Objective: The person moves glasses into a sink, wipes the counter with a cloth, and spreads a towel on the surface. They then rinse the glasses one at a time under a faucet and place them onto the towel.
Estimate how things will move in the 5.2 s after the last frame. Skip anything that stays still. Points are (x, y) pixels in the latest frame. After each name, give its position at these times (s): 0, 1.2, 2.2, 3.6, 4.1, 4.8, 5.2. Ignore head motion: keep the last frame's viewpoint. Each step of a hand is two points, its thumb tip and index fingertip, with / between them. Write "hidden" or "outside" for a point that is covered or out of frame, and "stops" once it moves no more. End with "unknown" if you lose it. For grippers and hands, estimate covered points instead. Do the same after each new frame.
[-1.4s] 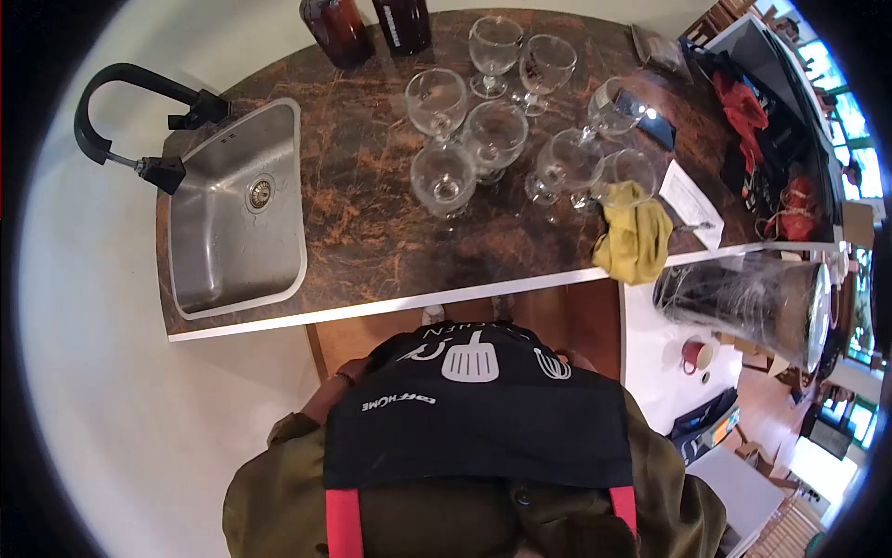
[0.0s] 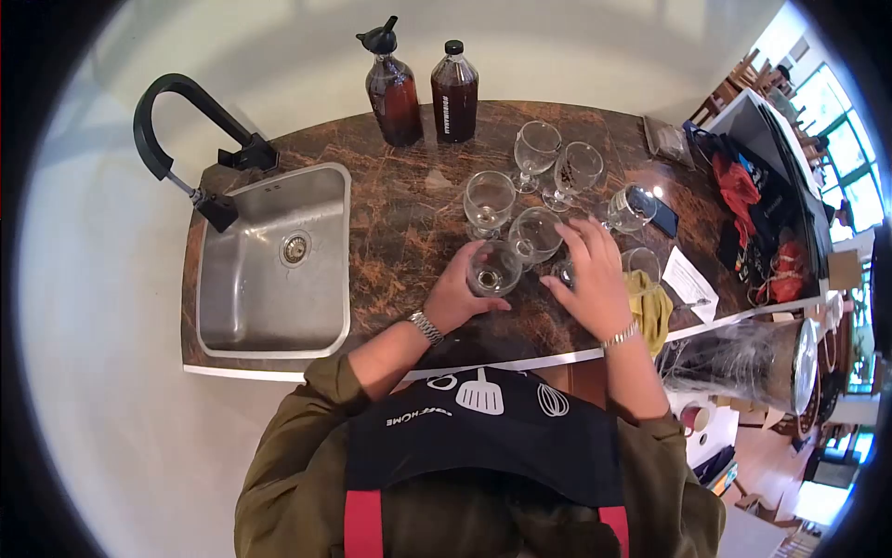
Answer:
clear stemmed glass: (492, 269) (322, 277) stops
clear stemmed glass: (534, 237) (315, 231) (324, 235) stops
clear stemmed glass: (488, 204) (488, 204) (491, 201) (295, 304) (300, 312) stops
clear stemmed glass: (564, 273) (564, 273) (564, 273) (322, 307) (325, 315) stops
clear stemmed glass: (638, 268) (638, 268) (638, 268) (638, 268) (638, 268) (590, 256) (438, 271)
clear stemmed glass: (627, 211) (627, 211) (627, 211) (627, 211) (627, 211) (628, 208) (599, 248)
left hand: (505, 305)/(479, 235) (314, 289)/(291, 258) (501, 221)/(493, 143) (290, 315)/(279, 287) (297, 323)/(288, 283) (611, 290)/(606, 217) (446, 296)/(416, 229)
right hand: (556, 270)/(566, 222) (318, 244)/(305, 214) (624, 287)/(668, 255) (316, 327)/(301, 294) (346, 327)/(330, 295) (628, 218)/(660, 182) (602, 257)/(621, 210)

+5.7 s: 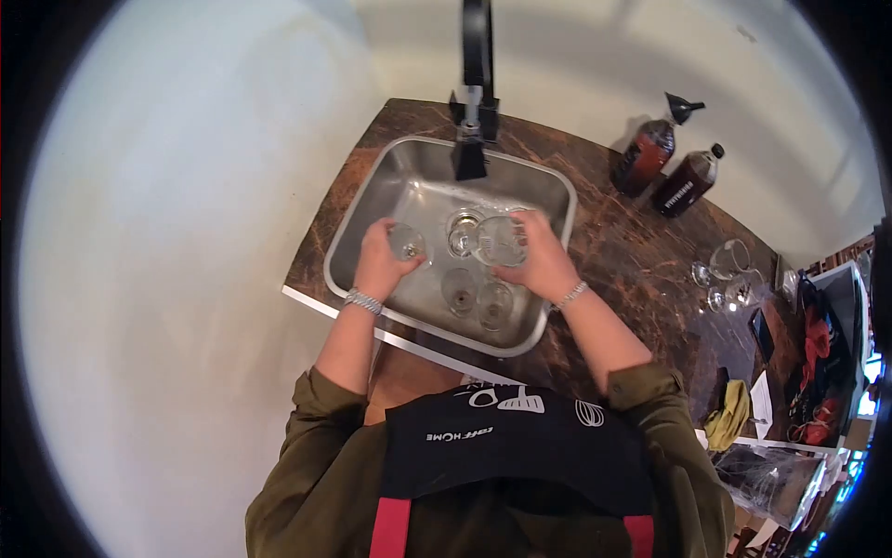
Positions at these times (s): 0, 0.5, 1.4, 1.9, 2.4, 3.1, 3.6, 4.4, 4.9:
clear stemmed glass: (406, 243) (421, 257) hidden hidden hidden (418, 260) stops
clear stemmed glass: (499, 240) (460, 232) hidden hidden (456, 255) stops
clear stemmed glass: (723, 261) (723, 261) (728, 261) (708, 258) (411, 240) (381, 237) (387, 238) (410, 245) (410, 245)
clear stemmed glass: (740, 292) (740, 292) (743, 288) (732, 297) (536, 253) (420, 207) stops
yellow cloth: (728, 414) (728, 414) (728, 414) (728, 414) (728, 414) (728, 414) (728, 414) (729, 383) (711, 354)
left hand: (422, 254)/(390, 217) (428, 264)/(410, 231) (735, 275)/(750, 228) (715, 277)/(723, 235) (415, 262)/(391, 216) (382, 252)/(369, 219) (390, 256)/(379, 219) (492, 382)/(490, 375) (455, 461)/(451, 459)
right hand: (499, 266)/(514, 212) (452, 255)/(459, 226) (742, 289)/(771, 266) (736, 299)/(757, 276) (534, 279)/(546, 229) (419, 222)/(425, 188) (420, 233)/(424, 205) (717, 385)/(724, 370) (696, 358)/(696, 337)

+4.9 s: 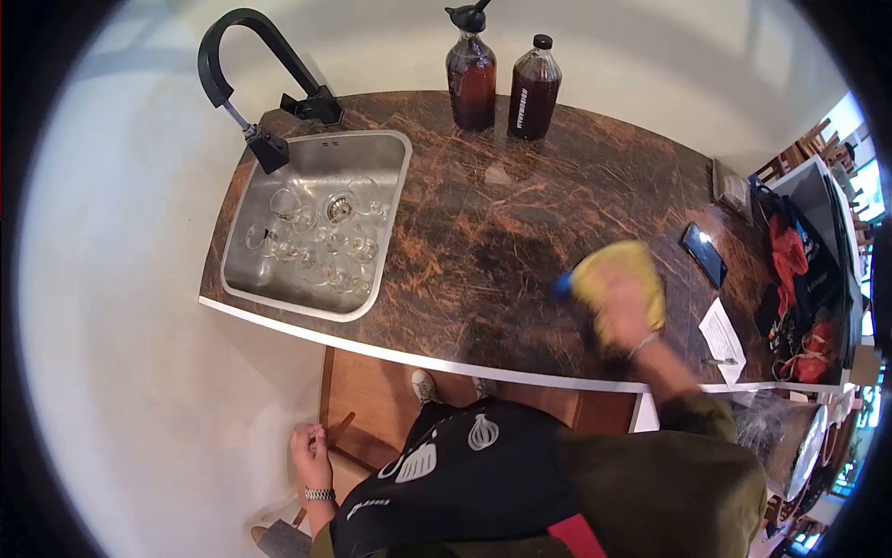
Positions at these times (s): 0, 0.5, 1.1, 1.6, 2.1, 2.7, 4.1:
yellow cloth: (619, 286) (574, 268) (627, 352) (660, 404) (595, 417) (450, 429) (474, 470)
left hand: (321, 428)/(319, 426) (356, 388)/(353, 385) (364, 313)/(368, 309) (445, 332)/(449, 329) (530, 409)/(531, 402) (412, 472)/(405, 466) (464, 514)/(460, 506)
right hand: (600, 294)/(593, 267) (560, 279)/(548, 261) (621, 340)/(621, 327) (661, 408)/(664, 400) (600, 416)/(597, 408) (487, 431)/(482, 423) (509, 502)/(508, 493)

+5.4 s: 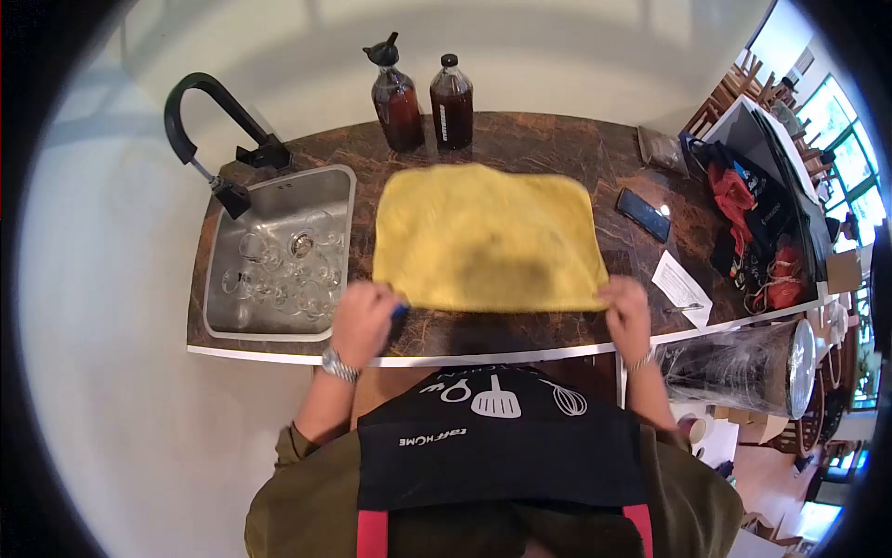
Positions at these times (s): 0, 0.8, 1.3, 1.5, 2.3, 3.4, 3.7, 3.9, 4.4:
yellow cloth: (485, 240) (492, 307) (538, 368) (535, 311) (535, 311) (548, 299) (615, 312) (615, 319) (624, 315)
left hand: (388, 305)/(397, 295) (472, 367)/(471, 355) (455, 378)/(461, 366) (452, 307)/(452, 288) (469, 324)/(475, 312) (428, 337)/(432, 333) (471, 340)/(473, 335) (486, 352)/(487, 345) (378, 406)/(375, 404)
right hand: (610, 306)/(601, 293) (549, 266)/(541, 264) (638, 322)/(637, 316) (612, 283)/(614, 270) (622, 329)/(622, 321) (560, 286)/(589, 265) (627, 292)/(643, 265) (613, 311)/(620, 271) (533, 326)/(544, 318)

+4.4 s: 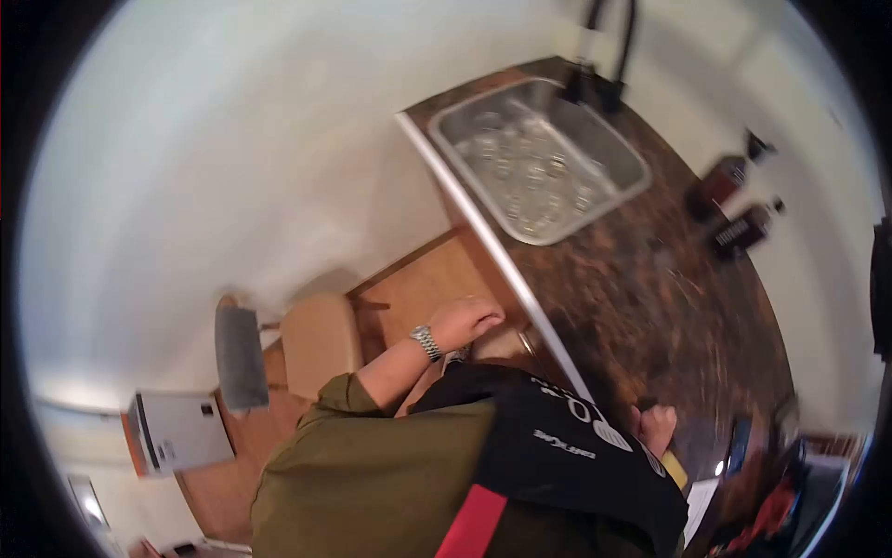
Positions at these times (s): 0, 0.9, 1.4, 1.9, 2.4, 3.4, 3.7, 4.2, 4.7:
gray towel: (241, 357) (234, 353) (232, 348) (246, 244) (596, 481) (654, 255) (658, 238) (671, 293) (658, 297)
left hand: (497, 318)/(496, 314) (239, 394)/(243, 408) (234, 390)/(238, 395) (293, 248)/(303, 231) (424, 379)/(486, 312) (580, 246)/(588, 240) (590, 223)/(603, 214) (633, 170)/(638, 159) (607, 249)/(618, 220)
right hand: (629, 410)/(640, 415) (487, 259)/(478, 257) (502, 274)/(496, 269) (507, 325)/(506, 315) (671, 453)/(655, 425) (678, 356)/(687, 366) (698, 330)/(695, 338) (759, 397)/(766, 386) (681, 358)/(703, 351)

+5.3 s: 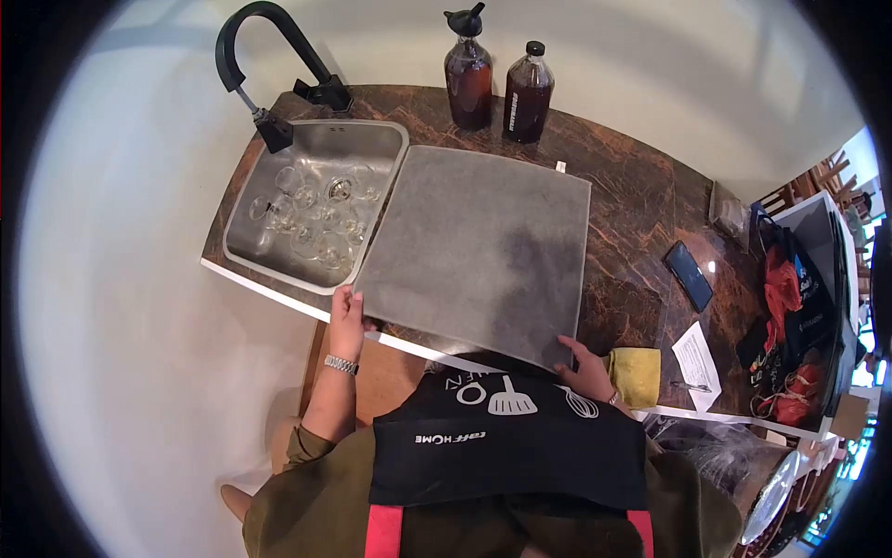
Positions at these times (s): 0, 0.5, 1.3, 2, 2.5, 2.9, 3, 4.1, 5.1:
gray towel: (478, 254) (489, 272) (483, 237) (486, 254) (485, 240) stops
left hand: (357, 289)/(361, 289) (450, 242)/(445, 205) (421, 297)/(434, 261) (412, 322)/(414, 277) (347, 286)/(413, 268) (302, 276)/(302, 251) (290, 238)/(293, 225) (267, 136)/(271, 111) (267, 132)/(262, 115)
right hand: (556, 365)/(560, 334) (537, 245)/(556, 216) (525, 309)/(553, 279) (533, 337)/(561, 305) (356, 364)/(357, 297) (294, 229)/(283, 234) (281, 179)/(265, 198) (275, 148)/(290, 117) (536, 329)/(544, 315)

